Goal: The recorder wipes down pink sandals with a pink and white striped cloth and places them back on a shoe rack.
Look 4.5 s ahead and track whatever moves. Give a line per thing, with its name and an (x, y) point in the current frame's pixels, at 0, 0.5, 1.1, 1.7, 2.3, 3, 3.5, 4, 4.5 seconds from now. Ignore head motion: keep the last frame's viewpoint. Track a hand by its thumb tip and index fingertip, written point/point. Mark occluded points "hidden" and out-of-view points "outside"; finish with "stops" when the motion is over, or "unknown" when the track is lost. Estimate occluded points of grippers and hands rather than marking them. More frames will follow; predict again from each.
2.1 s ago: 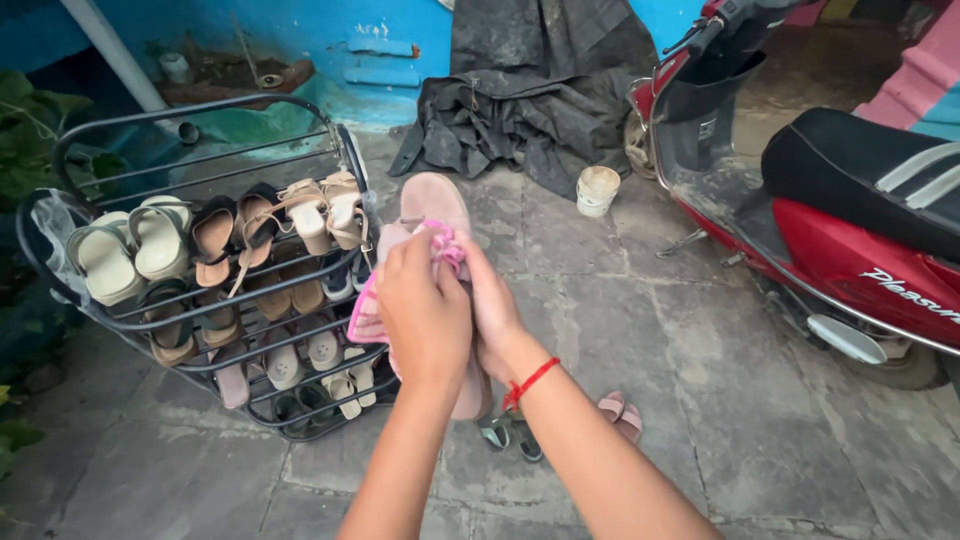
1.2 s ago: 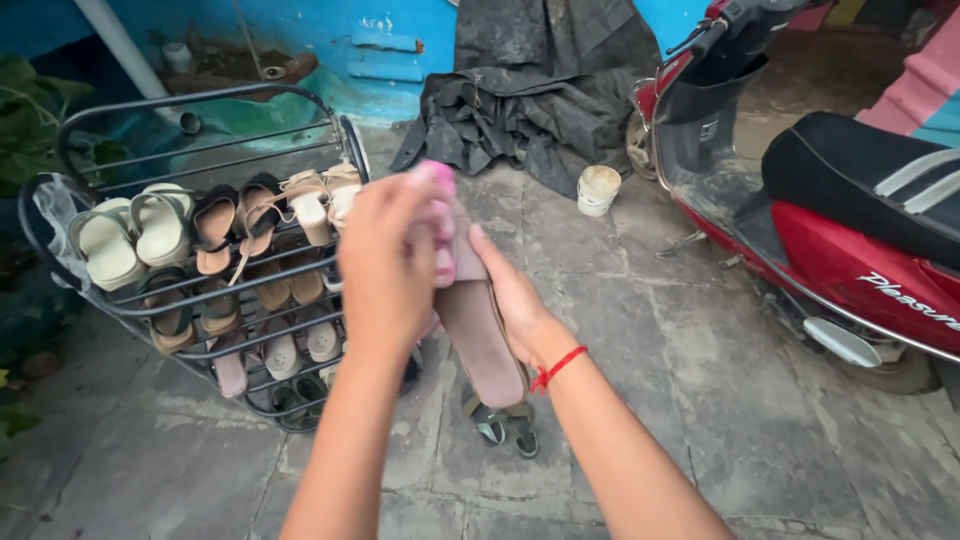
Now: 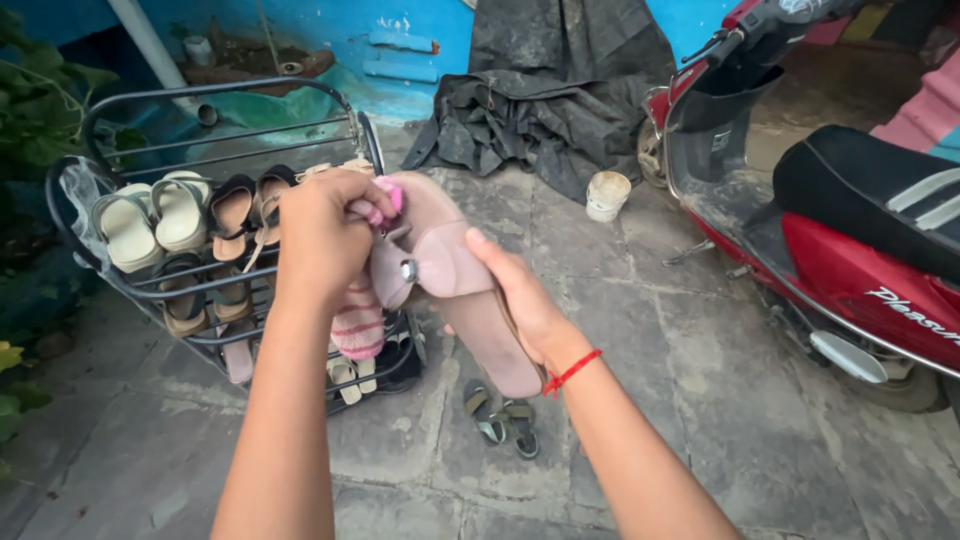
pink sandal with bow: (458, 285) (474, 284) (448, 274) (452, 271) (487, 263) (471, 281) (453, 283) (462, 278) (459, 278)
pink and white striped cloth: (360, 297) (378, 280) (398, 301) (371, 264) (413, 271) (421, 206) (381, 264) (420, 240) (421, 247)
left hand: (354, 219)/(387, 199) (393, 218)/(398, 194) (399, 219)/(434, 194) (361, 218)/(375, 176) (400, 240)/(406, 217) (408, 233)/(405, 186) (436, 250)/(442, 198) (451, 240)/(439, 211) (455, 265)/(461, 216)
right hand: (472, 235)/(434, 265) (482, 235)/(451, 264) (445, 259)/(432, 254) (455, 246)/(424, 244) (485, 215)/(476, 199) (469, 245)/(495, 214) (462, 235)/(452, 212) (453, 236)/(453, 203) (465, 234)/(464, 202)

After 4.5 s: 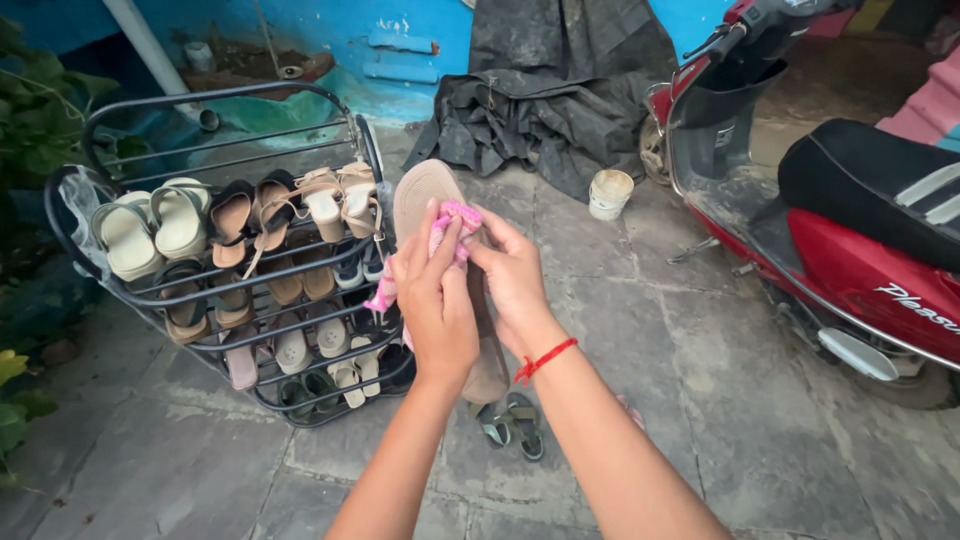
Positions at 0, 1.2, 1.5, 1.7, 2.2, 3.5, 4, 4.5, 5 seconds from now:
pink sandal with bow: (459, 282) (475, 267) (472, 261) (473, 282) (434, 286) (388, 249) (365, 259) (377, 259) (355, 259)
pink and white striped cloth: (420, 252) (454, 230) (439, 252) (433, 264) (408, 295) (409, 315) (459, 254) (435, 296) (440, 309)
left hand: (454, 269)/(459, 220) (452, 252)/(455, 216) (430, 265)/(426, 239) (443, 262)/(444, 220) (405, 268)/(392, 247) (367, 224)/(373, 238) (304, 234)/(341, 241) (325, 241)/(362, 231) (281, 252)/(310, 237)
right hand: (465, 237)/(463, 205) (483, 218)/(480, 184) (480, 215)/(484, 187) (481, 236)/(480, 202) (440, 236)/(452, 195) (401, 297)/(389, 245) (474, 200)/(480, 171) (432, 269)/(405, 238) (445, 278)/(437, 254)

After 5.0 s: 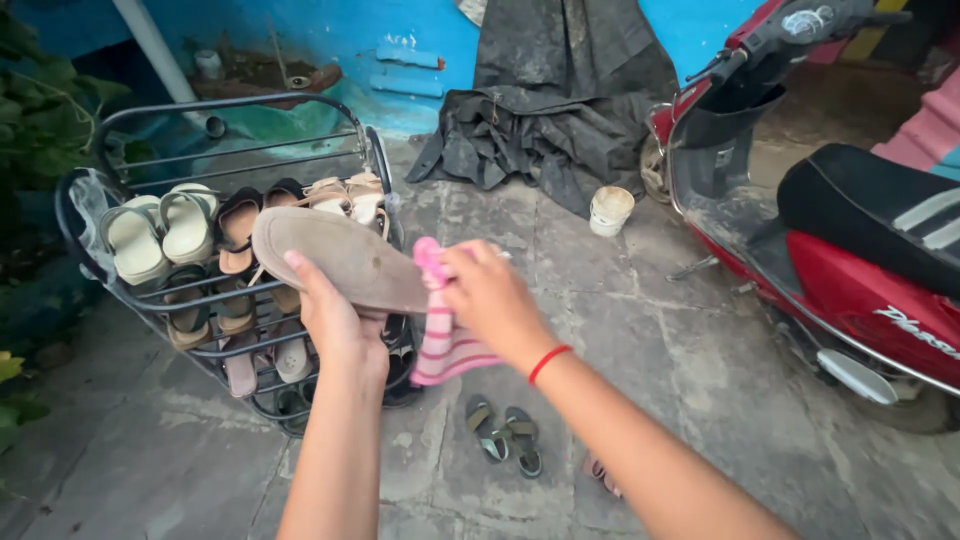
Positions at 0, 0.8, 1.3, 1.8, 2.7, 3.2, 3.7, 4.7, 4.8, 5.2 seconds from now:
pink sandal with bow: (360, 267) (382, 252) (397, 267) (384, 298) (314, 259) (335, 294) (269, 301) (257, 307) (259, 305) (245, 303)
pink and white striped cloth: (444, 318) (461, 309) (448, 358) (458, 259) (383, 330) (402, 283) (383, 335) (304, 270) (293, 216) (281, 307)
left hand: (288, 258)/(317, 244) (325, 230)/(342, 228) (381, 250)/(436, 245) (321, 267)/(406, 256) (275, 275)/(352, 257) (264, 287)/(330, 256) (248, 295)/(312, 261) (222, 277)/(267, 279) (240, 273)/(287, 282) (219, 277)/(256, 274)
right hand: (450, 287)/(442, 264) (456, 326)/(455, 268) (427, 314)/(420, 318) (455, 275)/(475, 222) (412, 333)/(372, 292) (416, 286)/(392, 255) (306, 298)/(310, 285) (309, 269)/(285, 239) (314, 231)/(293, 191) (286, 285)/(267, 275)

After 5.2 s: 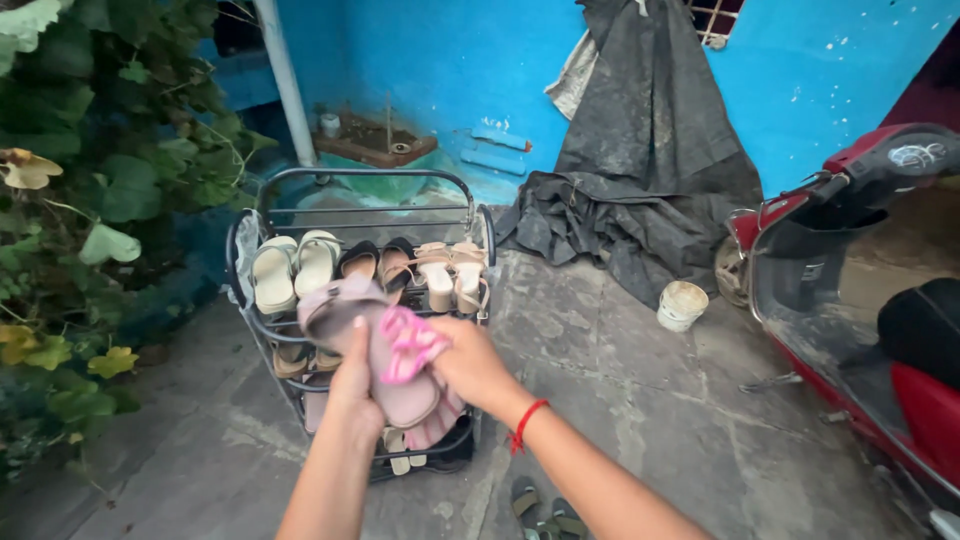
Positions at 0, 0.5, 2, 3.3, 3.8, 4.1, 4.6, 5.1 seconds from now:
pink sandal with bow: (375, 348) (354, 377) (520, 469) (412, 505) (381, 475) (382, 450) (386, 442) (374, 471)
pink and white striped cloth: (417, 360) (487, 392) (612, 510) (600, 516) stops
pink sandal with bow: (315, 405) (315, 405) (315, 405) (315, 405) (315, 405) (331, 414) (337, 410) (292, 459)
left hand: (362, 320)/(387, 322) (372, 362)/(377, 362) (529, 498)/(528, 498) (413, 508)/(421, 510) (339, 475)/(307, 479) (341, 437)/(307, 451) (344, 429)/(344, 429) (309, 511)/(304, 502)
right hand: (430, 341)/(413, 328) (498, 369)/(482, 342) (630, 512)/(623, 486) (425, 520)/(424, 511) (394, 484)/(395, 472) (398, 461)/(396, 449) (399, 456)/(399, 446) (383, 490)/(387, 475)

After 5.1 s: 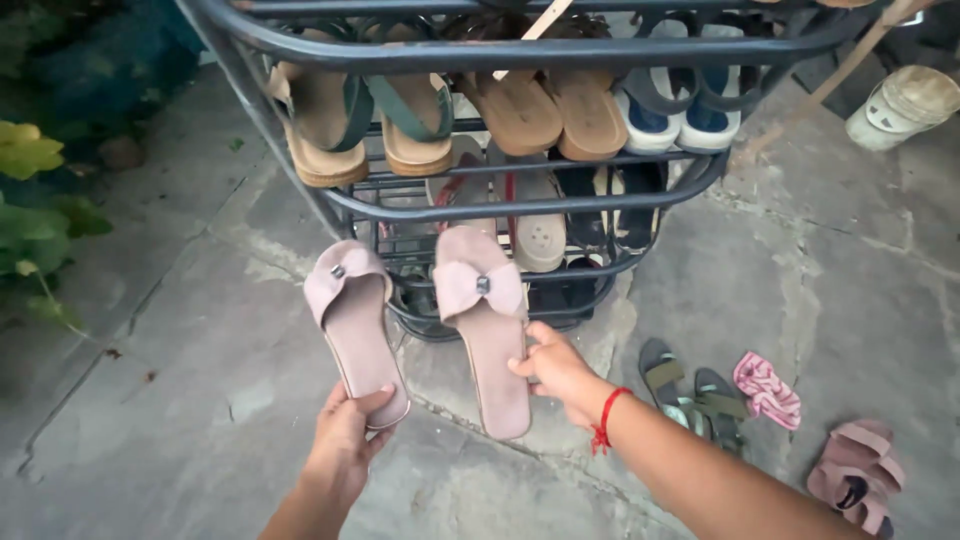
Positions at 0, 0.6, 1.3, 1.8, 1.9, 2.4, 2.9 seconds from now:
pink sandal with bow: (486, 330) (473, 341) (435, 257) (452, 227) (437, 227) (421, 230) (432, 221)
pink sandal with bow: (357, 333) (390, 368) (354, 264) (388, 233) (375, 226) stops
left hand: (388, 389)/(374, 370) (416, 434)/(408, 407) (377, 316)/(378, 298) (406, 261)/(399, 240) (387, 248)/(383, 227) (381, 248)/(366, 237) (375, 254)/(348, 250)
right hand: (509, 364)/(506, 336) (488, 376)/(489, 350) (444, 272)/(450, 251) (461, 216)/(461, 207) (447, 207)/(446, 197) (442, 210)/(445, 212) (433, 269)/(419, 237)

